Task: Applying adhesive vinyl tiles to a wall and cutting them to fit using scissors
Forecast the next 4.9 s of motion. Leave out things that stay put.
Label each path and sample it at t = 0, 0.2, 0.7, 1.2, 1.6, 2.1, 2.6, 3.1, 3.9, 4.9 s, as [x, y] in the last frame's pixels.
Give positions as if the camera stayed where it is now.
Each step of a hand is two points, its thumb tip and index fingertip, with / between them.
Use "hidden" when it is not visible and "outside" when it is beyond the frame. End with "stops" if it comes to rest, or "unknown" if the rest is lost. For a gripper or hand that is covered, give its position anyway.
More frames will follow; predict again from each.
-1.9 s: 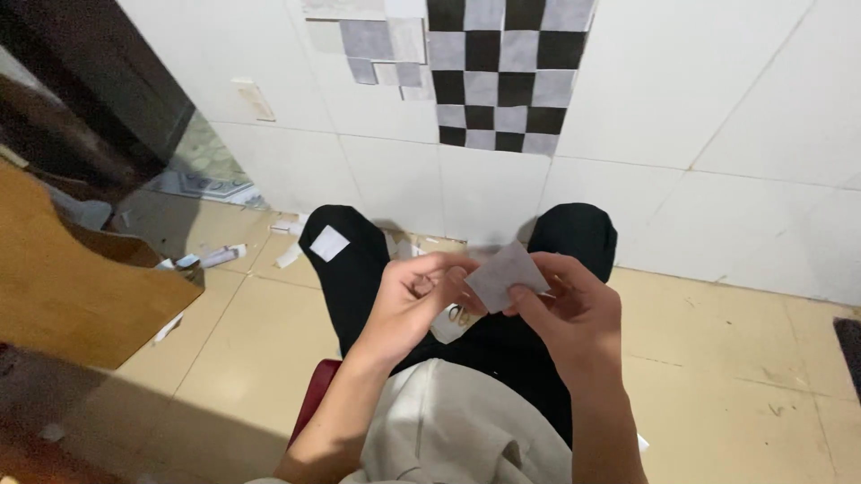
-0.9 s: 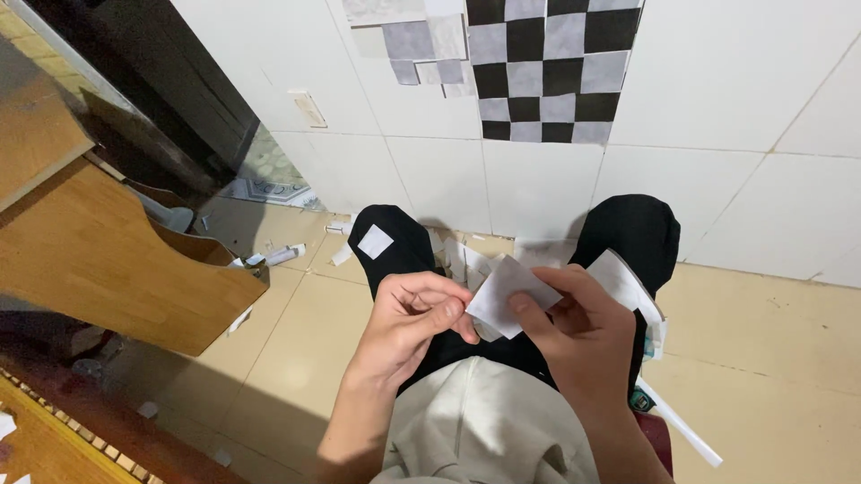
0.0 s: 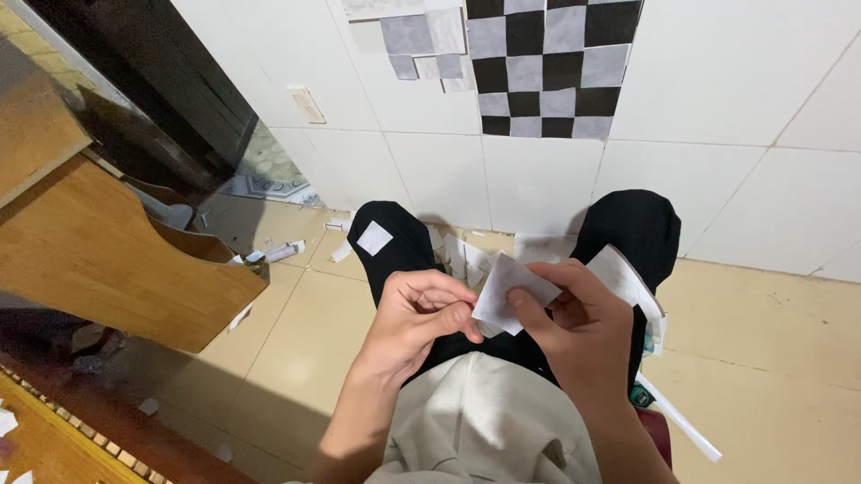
grey square vinyl tile: [513, 293] [513, 293] [515, 290] [505, 286] [510, 291] [510, 280] [502, 270] [497, 260] [505, 289] [529, 222]
small white marble vinyl tile: hidden hidden hidden hidden hidden hidden hidden hidden [480, 295] [432, 246]
left hand: [471, 313]/[476, 302] [472, 313]/[475, 303] [471, 305]/[478, 292] [463, 302]/[468, 288] [472, 317]/[474, 303] [475, 305]/[473, 289] [473, 301]/[475, 290] [474, 298]/[478, 297] [461, 302]/[465, 313] [400, 252]/[411, 264]
right hand: [518, 295]/[524, 277] [517, 296]/[523, 277] [520, 291]/[526, 275] [506, 294]/[513, 269] [508, 300]/[514, 271] [499, 299]/[524, 245] [485, 306]/[514, 288] [486, 303]/[490, 296] [525, 292]/[523, 302] [546, 283]/[546, 229]

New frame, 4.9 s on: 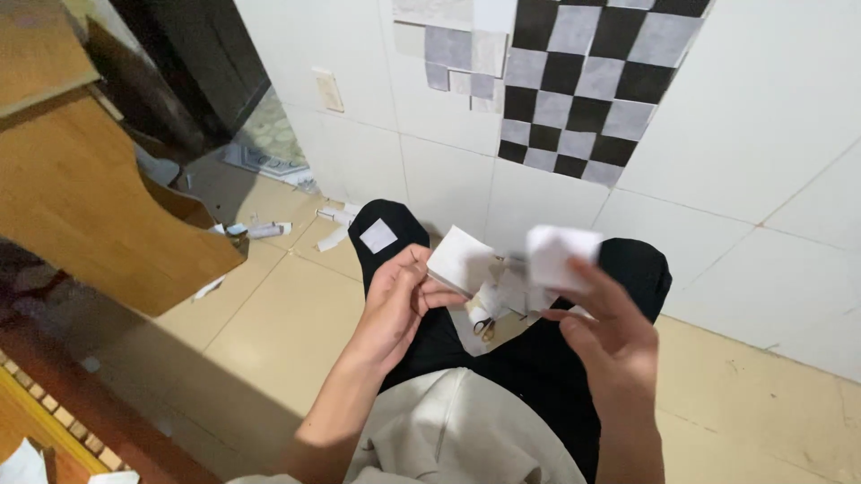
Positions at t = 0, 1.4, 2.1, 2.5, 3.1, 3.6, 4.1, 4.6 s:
grey square vinyl tile: [562, 257] [467, 110] [414, 113] [439, 136] stops
small white marble vinyl tile: [460, 259] [397, 117] [396, 64] [416, 65] stops
left hand: [427, 259]/[436, 274] [399, 125]/[394, 128] [401, 68]/[397, 74] [421, 66]/[419, 74] stops
right hand: [568, 318]/[577, 267] [482, 151]/[475, 111] [444, 120]/[425, 111] [465, 142]/[452, 136] stops

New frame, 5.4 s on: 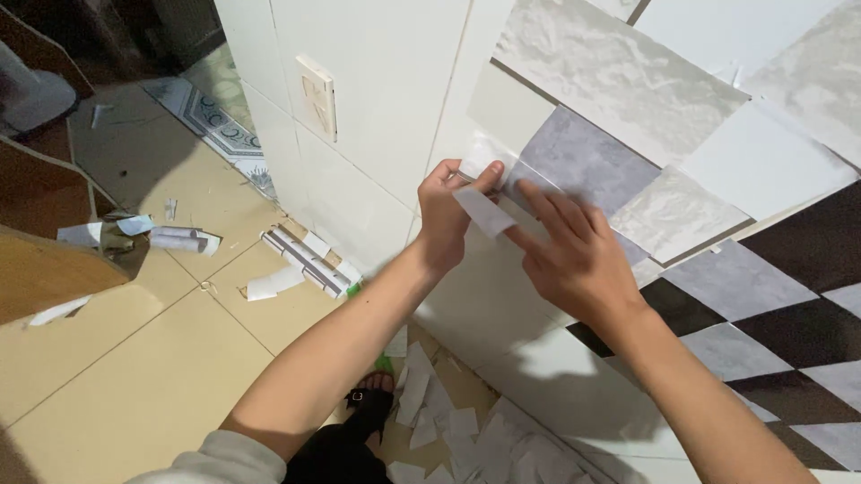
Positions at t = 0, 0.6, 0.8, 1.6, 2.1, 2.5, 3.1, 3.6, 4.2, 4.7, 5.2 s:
grey square vinyl tile: [483, 211] [468, 171] [468, 176] [582, 325] [557, 282] [461, 178] [457, 137] stops
left hand: [499, 166]/[481, 172] [495, 178]/[475, 184] [485, 191]/[472, 197] [539, 190]/[531, 196] [569, 282]/[561, 289] [451, 176]/[449, 162] [454, 137]/[449, 126] [464, 137]/[453, 127] [463, 139]/[428, 123] [492, 175]/[485, 179] [459, 339]/[423, 338]
right hand: [535, 239]/[516, 231] [533, 221]/[499, 194] [534, 226]/[502, 197] [611, 340]/[607, 331] [556, 310]/[565, 301] [530, 279]/[544, 237] [525, 285]/[526, 254] [526, 287]/[527, 258] [538, 294]/[542, 267] [592, 340]/[602, 311] outside

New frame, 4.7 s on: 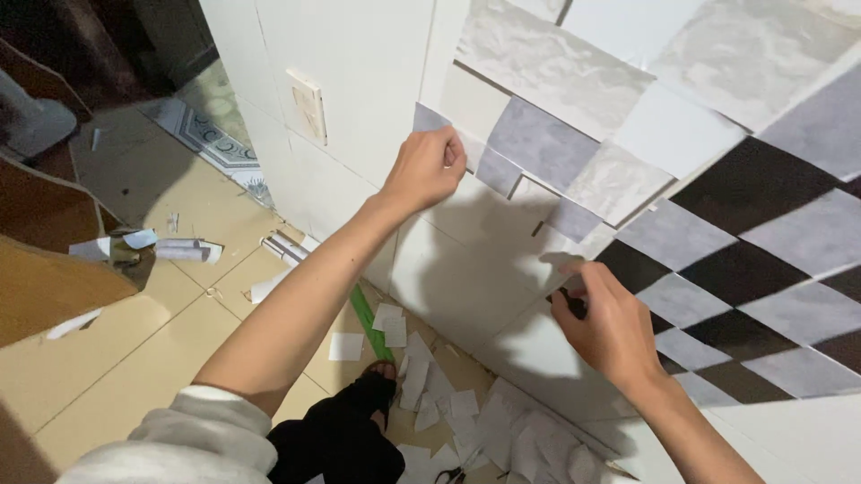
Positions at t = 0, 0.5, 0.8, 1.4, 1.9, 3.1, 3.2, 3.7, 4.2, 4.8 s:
grey square vinyl tile: outside outside outside outside [558, 338] [525, 228] [520, 226] stops
left hand: [462, 163]/[456, 167] [439, 303]/[407, 303] outside/[343, 466] outside [552, 344]/[571, 323] [509, 219]/[514, 211] [506, 216]/[512, 205] [502, 210]/[494, 199] [502, 216]/[498, 213] [502, 210]/[499, 208]
right hand: [555, 297]/[562, 271] [663, 459]/[660, 425] outside/[636, 482] outside [578, 367]/[581, 358] [526, 242]/[531, 241] [526, 239]/[527, 238] [529, 243]/[528, 240] [531, 241]/[531, 237] [532, 234]/[527, 237]

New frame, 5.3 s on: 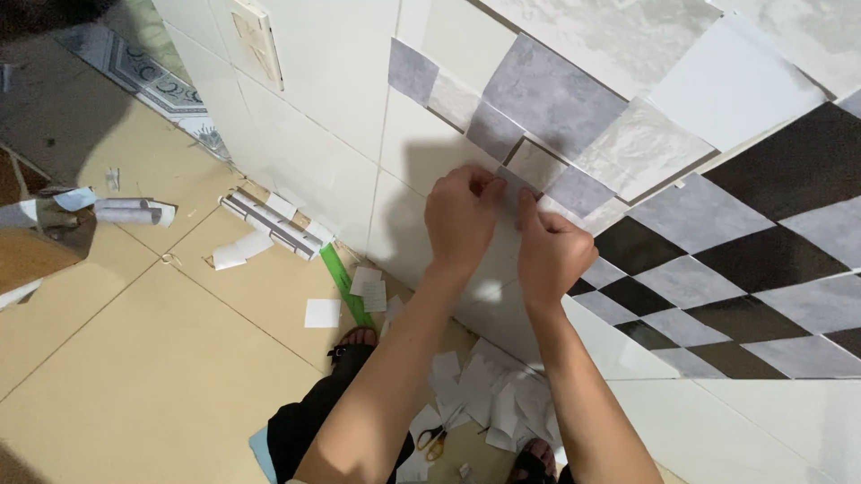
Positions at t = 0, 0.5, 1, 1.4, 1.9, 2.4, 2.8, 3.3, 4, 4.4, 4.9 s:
large marble vinyl piece with dark edges: hidden hidden outside outside outside [596, 471] [550, 303] [527, 269] [509, 248] [515, 241] [518, 240]
left hand: [498, 179]/[489, 187] [522, 244]/[523, 225] [579, 432]/[577, 404] outside outside [603, 452]/[597, 427] [534, 277]/[519, 262] [508, 252]/[491, 239] [507, 240]/[484, 232] [507, 221]/[481, 232] [501, 217]/[485, 216]
right hand: [528, 198]/[520, 223] [587, 391]/[589, 383] outside outside outside outside [587, 341]/[594, 333] [590, 286]/[595, 275] [569, 274]/[580, 267] [573, 257]/[583, 257] [578, 253]/[591, 267]

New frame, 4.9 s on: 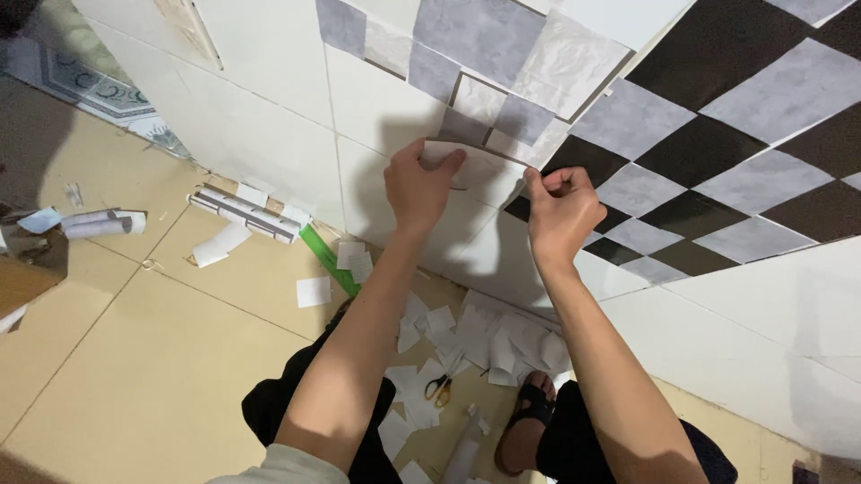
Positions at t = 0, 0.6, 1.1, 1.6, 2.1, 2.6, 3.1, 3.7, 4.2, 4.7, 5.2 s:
large marble vinyl piece with dark edges: [474, 172] [468, 172] [467, 172] [471, 165] [475, 169] [477, 179] [503, 256] [488, 247] [496, 247] [501, 238] [599, 311]
scissors with black and yellow handles: [440, 390] [440, 390] [440, 390] [440, 390] [440, 390] [440, 390] [440, 390] [440, 390] [442, 384] [445, 377] [625, 462]
left hand: [454, 151]/[439, 155] [453, 152]/[417, 145] [450, 154]/[419, 147] [469, 147]/[432, 145] [475, 151]/[434, 146] [485, 156]/[462, 168] [531, 236]/[491, 241] [509, 230]/[472, 231] [505, 234]/[475, 231] [515, 242]/[493, 212] [608, 328]/[609, 284]
right hand: [532, 175]/[544, 186] [525, 171]/[539, 185] [521, 171]/[538, 187] [522, 172]/[538, 188] [523, 180]/[533, 189] [511, 204]/[513, 193] [587, 262]/[596, 239] [478, 394]/[479, 395] [428, 390]/[437, 406] [443, 375]/[438, 385] outside

